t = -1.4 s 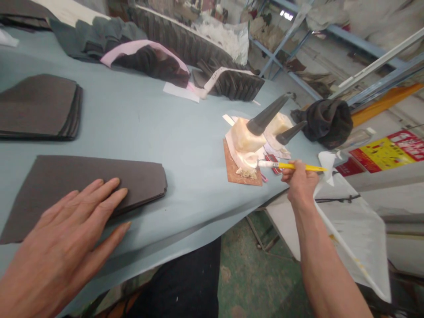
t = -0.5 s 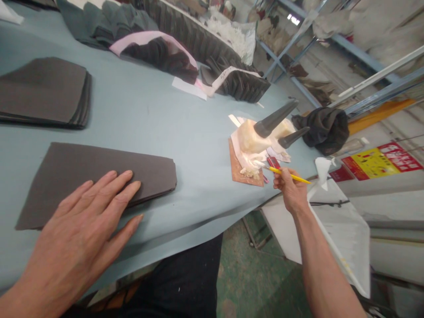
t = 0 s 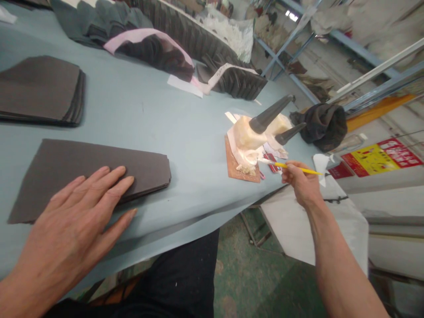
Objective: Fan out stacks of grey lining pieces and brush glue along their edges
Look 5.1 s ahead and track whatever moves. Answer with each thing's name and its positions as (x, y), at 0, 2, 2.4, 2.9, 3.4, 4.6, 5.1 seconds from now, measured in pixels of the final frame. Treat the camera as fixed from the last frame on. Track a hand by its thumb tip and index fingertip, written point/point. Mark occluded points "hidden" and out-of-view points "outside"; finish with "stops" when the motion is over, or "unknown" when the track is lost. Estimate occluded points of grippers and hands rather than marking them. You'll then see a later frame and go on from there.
yellow-handled glue brush: (284, 165) (170, 146) (118, 124) (75, 103) (69, 106) (67, 102) (91, 107)
left hand: (128, 211)/(134, 180) (139, 214)/(137, 185) (125, 201)/(130, 192) (103, 178)/(122, 180) (104, 178)/(122, 180) (102, 179)/(123, 180) (113, 192)/(127, 180)
right hand: (286, 163)/(282, 164) (161, 127)/(175, 142) (102, 90)/(126, 116) (45, 74)/(64, 98) (41, 81)/(55, 100) (40, 83)/(56, 100) (67, 93)/(83, 106)

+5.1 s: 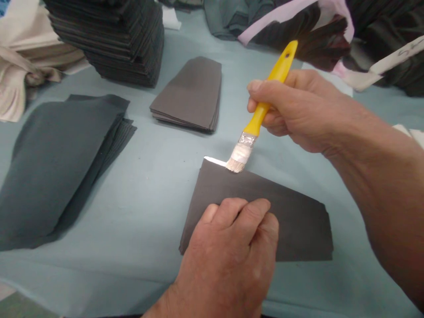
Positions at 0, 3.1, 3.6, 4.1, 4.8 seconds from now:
yellow-handled glue brush: (260, 112) outside hidden hidden outside
left hand: (257, 235)/(270, 220) (255, 226)/(264, 230) (235, 216)/(256, 226) (216, 190)/(250, 198) unknown

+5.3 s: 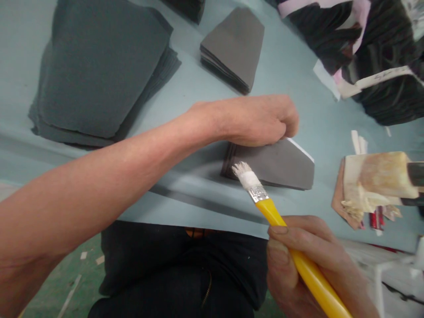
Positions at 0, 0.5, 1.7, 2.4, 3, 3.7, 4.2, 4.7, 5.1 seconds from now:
yellow-handled glue brush: (285, 237) (293, 232) (291, 237) (321, 248) (345, 246) (367, 251) (371, 246) (387, 253) (372, 247)
right hand: (262, 230)/(264, 237) (273, 225)/(274, 233) (266, 228)/(265, 229) (292, 231)/(297, 234) (312, 229)/(326, 231) (332, 230)/(347, 235) (344, 230)/(355, 233) (352, 236)/(368, 238) (341, 230)/(352, 232)

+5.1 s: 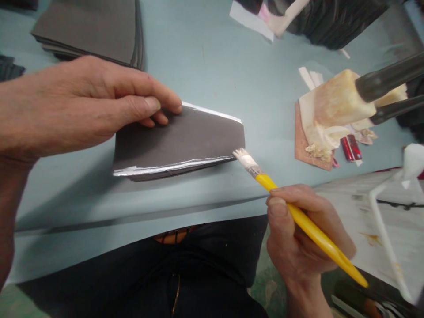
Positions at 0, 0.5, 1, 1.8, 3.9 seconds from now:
yellow-handled glue brush: (292, 209) (303, 204) (265, 229) (257, 226) (165, 277)
left hand: (159, 108)/(172, 107) (160, 109)/(170, 108) (161, 110)/(171, 108) (158, 110)/(179, 113) (157, 118)/(175, 127)
right hand: (267, 198)/(269, 200) (281, 195)/(281, 194) (240, 215)/(241, 217) (234, 214)/(234, 216) (146, 267)/(134, 275)

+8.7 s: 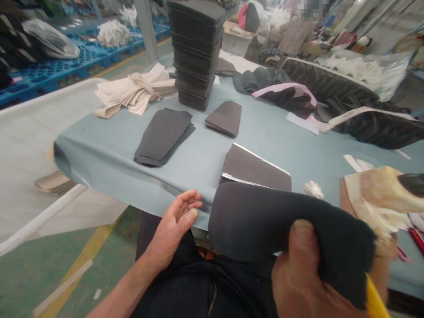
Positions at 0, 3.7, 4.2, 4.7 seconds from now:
yellow-handled glue brush: (368, 283) (420, 223) (363, 224) outside
red-brown leather piece with dark backing: (288, 231) hidden hidden (402, 153)
right hand: (290, 217)/(308, 234) (339, 206)/(373, 219) (354, 209)/(328, 210) (420, 216)/(395, 225)

